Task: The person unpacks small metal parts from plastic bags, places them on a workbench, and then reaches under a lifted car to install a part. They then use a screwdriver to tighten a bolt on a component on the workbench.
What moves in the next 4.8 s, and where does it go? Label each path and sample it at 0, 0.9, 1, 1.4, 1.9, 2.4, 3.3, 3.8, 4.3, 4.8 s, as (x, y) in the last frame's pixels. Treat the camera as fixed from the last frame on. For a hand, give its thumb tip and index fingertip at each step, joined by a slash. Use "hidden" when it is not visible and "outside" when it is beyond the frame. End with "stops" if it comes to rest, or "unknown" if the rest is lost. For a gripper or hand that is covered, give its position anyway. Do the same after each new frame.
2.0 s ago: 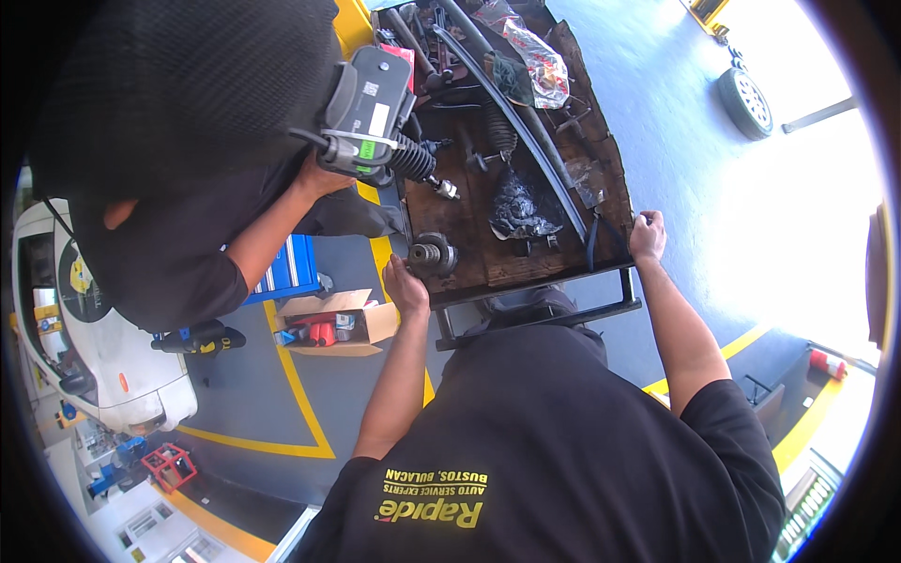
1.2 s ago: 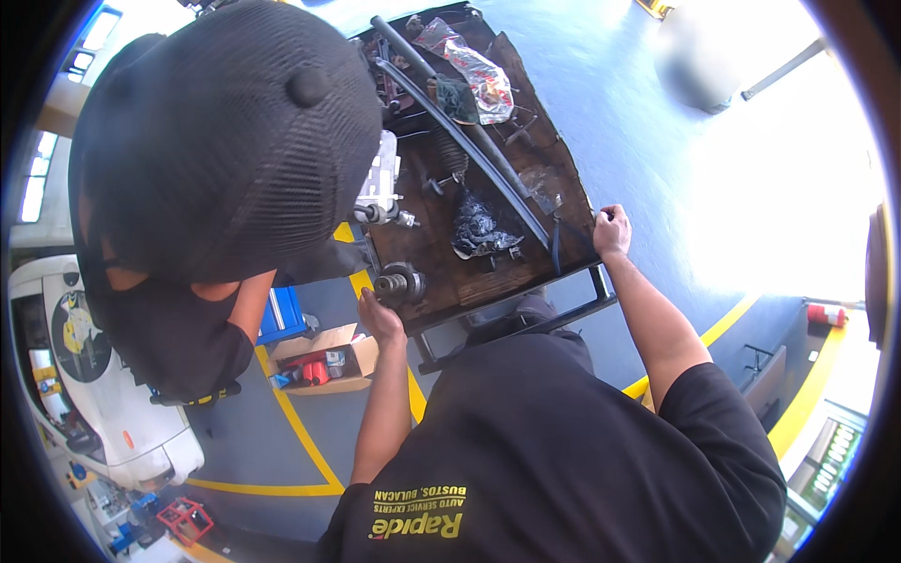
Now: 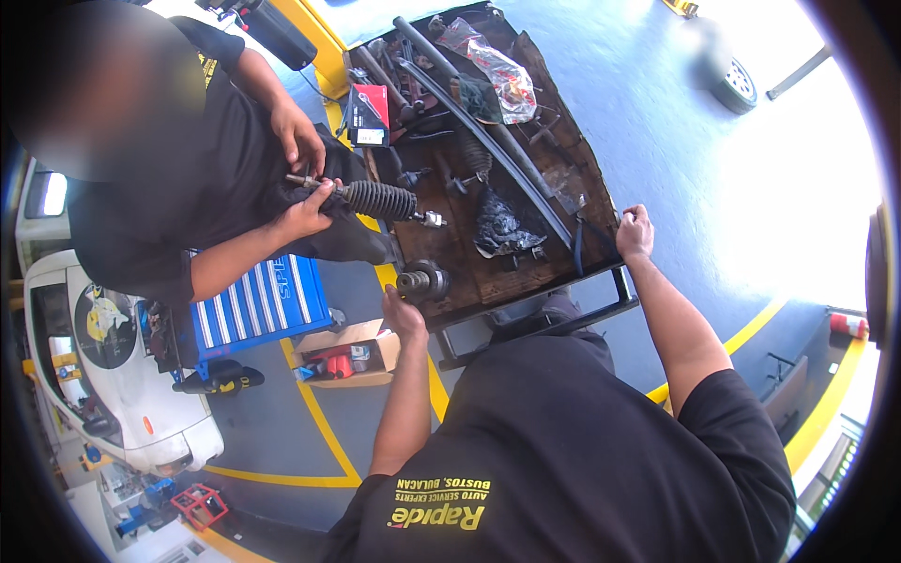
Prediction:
tie rod with ribbed black rubber boot: (377, 200) (377, 200) (377, 200) (377, 200) (377, 200) (425, 219) (440, 221) (502, 231) (493, 260) (494, 311)
small dark metal lock washer: hidden hidden hidden hidden hidden hidden (614, 231) (551, 239) (536, 250) (520, 280)
left hand: (384, 285)/(402, 283) (386, 285)/(398, 282) (385, 286)/(398, 281) (385, 286)/(402, 281) (359, 293)/(364, 290) (454, 261)/(464, 246) (448, 263)/(454, 248) (491, 261)/(498, 234) (521, 271)/(516, 224) (510, 304)/(505, 248)
right hand: (630, 214)/(626, 213) (627, 214)/(626, 213) (627, 214)/(626, 214) (628, 213)/(628, 214) (626, 214)/(626, 215) (622, 213)/(626, 209) (633, 237)/(623, 213) (569, 239)/(547, 218) (546, 271)/(549, 236) (516, 311)/(540, 257)

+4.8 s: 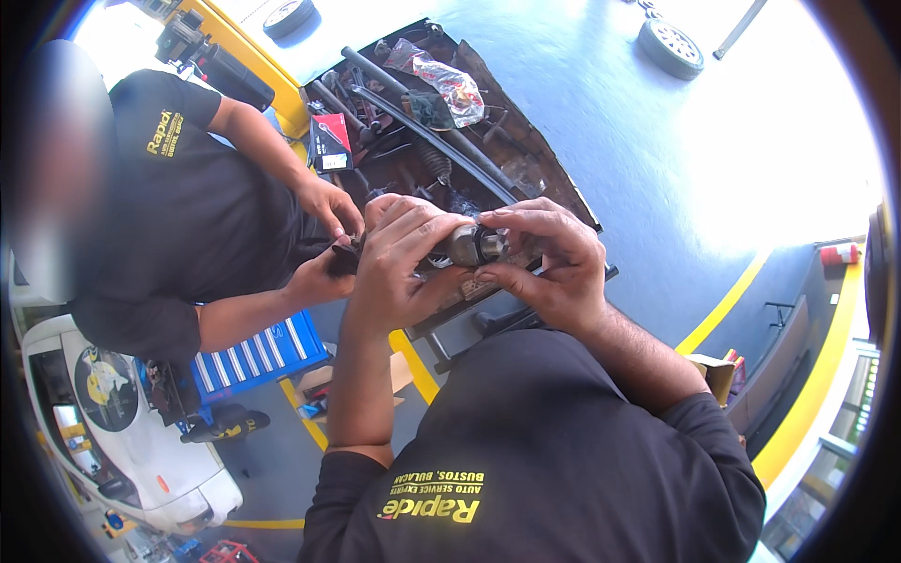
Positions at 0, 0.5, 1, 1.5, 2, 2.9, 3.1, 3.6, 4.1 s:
tie rod with ribbed black rubber boot: (445, 248) (446, 263) (442, 280) (428, 273) (431, 275) (432, 288) (417, 261) (418, 249) (418, 253)
small dark metal lock washer: (480, 245) (481, 262) (482, 279) (481, 318) (480, 311) (474, 269) (464, 243) (471, 235) (473, 243)
left hand: (477, 270)/(464, 223) (483, 288)/(465, 236) (485, 302)/(466, 249) (474, 318)/(471, 285) (475, 316)/(472, 282) (473, 298)/(461, 246) (469, 282)/(445, 224) (473, 275)/(449, 215) (469, 278)/(450, 219)
right hand: (484, 276)/(493, 219) (495, 287)/(498, 226) (500, 301)/(518, 261) (510, 327)/(531, 320) (506, 326)/(526, 312) (488, 297)/(515, 250) (487, 270)/(500, 206) (485, 273)/(500, 195) (478, 273)/(486, 202)

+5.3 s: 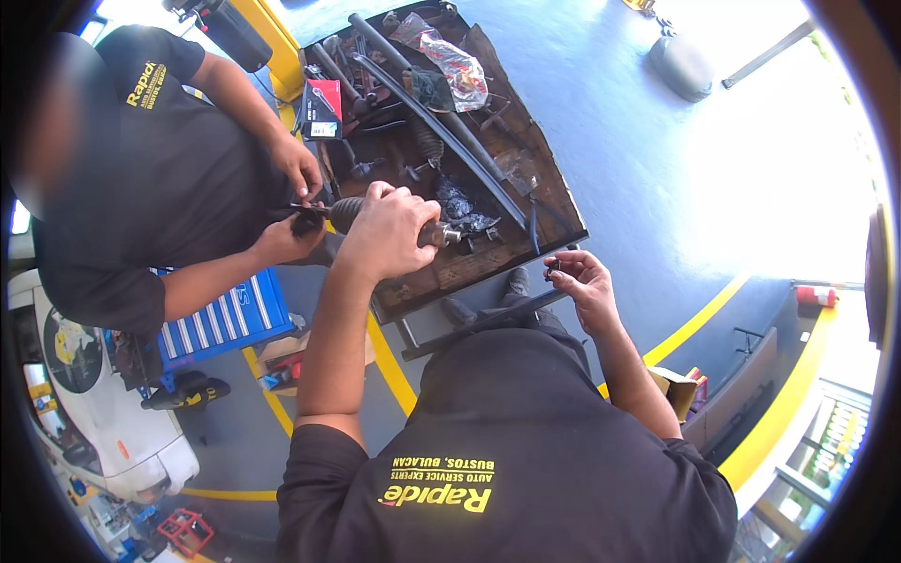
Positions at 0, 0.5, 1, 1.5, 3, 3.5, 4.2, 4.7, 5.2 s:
tie rod with ribbed black rubber boot: (358, 217) (343, 199) stops
small dark metal lock washer: (552, 269) (557, 280) (517, 319) hidden (140, 398) (194, 495) (342, 536) (379, 538) (386, 555)
bare dark inner tie rod with ball joint: hidden hidden (137, 361) (137, 361) (147, 426) (184, 495) (320, 519) (349, 521) (357, 532)
left hand: (430, 246)/(429, 227) (477, 324)/(467, 315) (448, 428)/(446, 433) (372, 441)/(371, 443) (169, 426)/(175, 421) (208, 477)/(200, 470) (322, 502)/(312, 487) (351, 503)/(337, 490) (361, 515)/(348, 503)
right hand: (555, 274)/(558, 256) (560, 286)/(557, 270) (523, 332)/(513, 310) (387, 387)/(380, 373) (146, 405)/(136, 391) (211, 510)/(190, 494) (358, 543)/(334, 536) (391, 548)/(369, 534) (399, 562)/(374, 554)

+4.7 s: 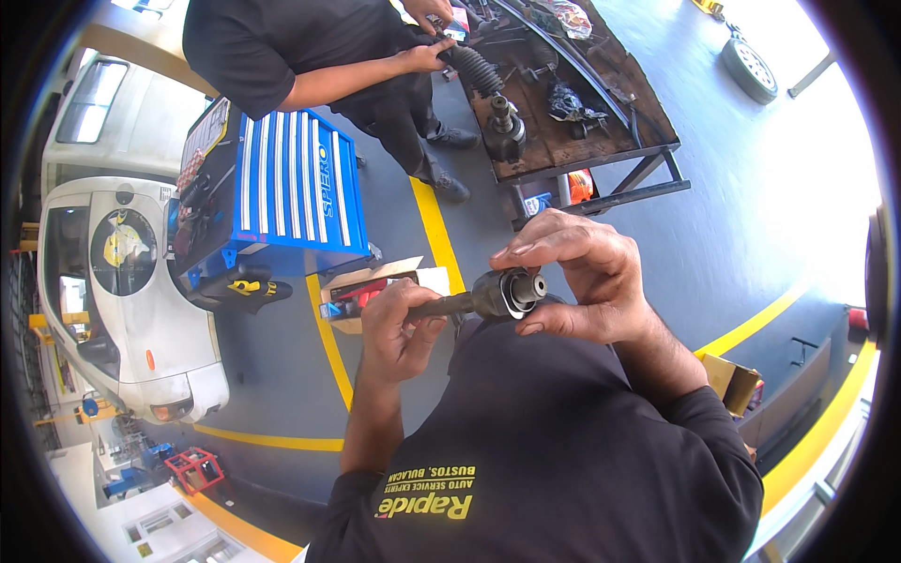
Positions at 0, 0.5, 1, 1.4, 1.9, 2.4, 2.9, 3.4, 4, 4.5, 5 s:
small dark metal lock washer: (517, 291) (519, 331) (517, 359) (515, 350) (522, 325) (505, 306) (497, 318) (502, 297) (511, 289) (529, 281) (558, 268)
bare dark inner tie rod with ball joint: (458, 304) (463, 327) (460, 343) (457, 340) (462, 332) (465, 320) (460, 324) (461, 312) (463, 312) (469, 315) (473, 310)
left hand: (449, 317)/(434, 300) (460, 336)/(446, 316) (451, 347)/(432, 324) (454, 345)/(440, 324) (458, 339)/(445, 324) (454, 336)/(452, 319) (449, 339)/(448, 322) (451, 332)/(447, 314) (458, 324)/(451, 310) (461, 324)/(451, 311) (467, 321)/(455, 301)
right hand: (520, 338)/(514, 262) (524, 372)/(511, 308) (531, 389)/(517, 342) (526, 385)/(510, 335) (535, 363)/(511, 304) (512, 354)/(496, 287) (500, 355)/(488, 300) (502, 335)/(493, 282) (516, 326)/(501, 266) (537, 320)/(517, 251) (570, 299)/(551, 235)

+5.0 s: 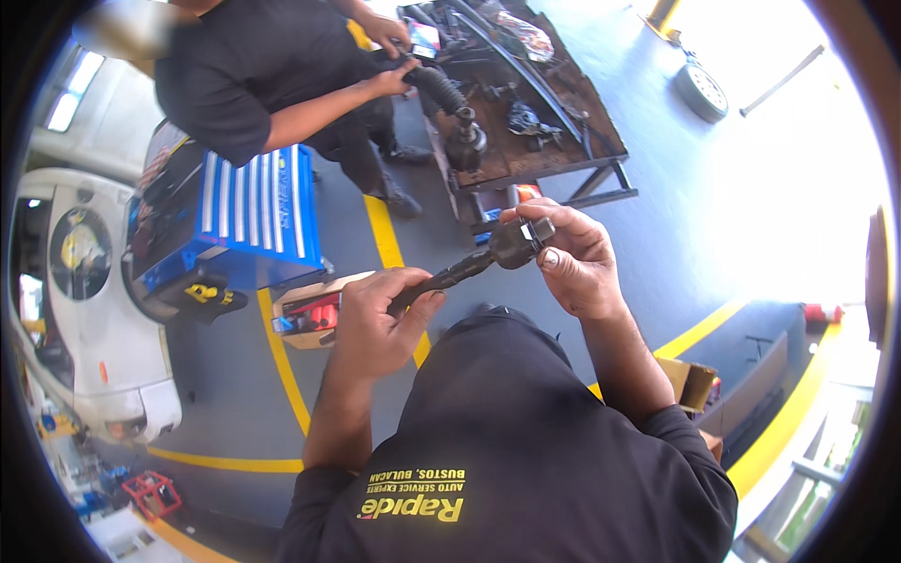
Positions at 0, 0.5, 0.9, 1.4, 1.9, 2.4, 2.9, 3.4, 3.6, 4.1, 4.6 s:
small dark metal lock washer: (531, 236) (689, 233) (773, 229) (764, 127) (733, 26) outside outside outside outside hidden hidden
bare dark inner tie rod with ball joint: (459, 272) (641, 238) (743, 228) (744, 130) (717, 31) outside outside outside outside outside outside
left hand: (444, 296)/(431, 280) (619, 250)/(610, 237) (737, 232)/(728, 229) (736, 135)/(730, 138) (709, 37)/(705, 39) outside outside outside outside outside outside
right hand: (543, 261)/(523, 209) (694, 247)/(682, 212) (774, 239)/(768, 224) (765, 132)/(761, 122) (739, 31)/(727, 20) outside outside outside outside outside outside

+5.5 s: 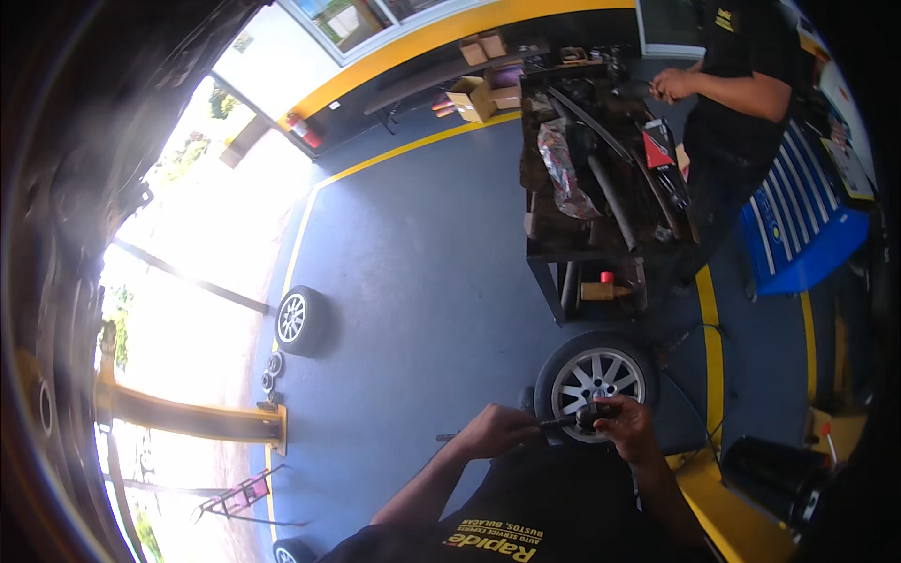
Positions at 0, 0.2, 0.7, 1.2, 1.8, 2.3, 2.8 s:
bare dark inner tie rod with ball joint: (552, 422) (586, 444) (556, 413) (597, 434) (665, 446) (648, 484) (617, 509)
left hand: (536, 430)/(538, 422) (567, 460)/(568, 451) (547, 431)/(546, 427) (589, 452)/(582, 451) (660, 461)/(650, 458) (638, 501)/(627, 497) (615, 523)/(608, 524)
right hand: (593, 427)/(596, 402) (624, 434)/(622, 409) (592, 394)/(586, 368) (630, 407)/(615, 388) (702, 418)/(689, 402) (684, 459)/(668, 444) (645, 481)/(625, 474)

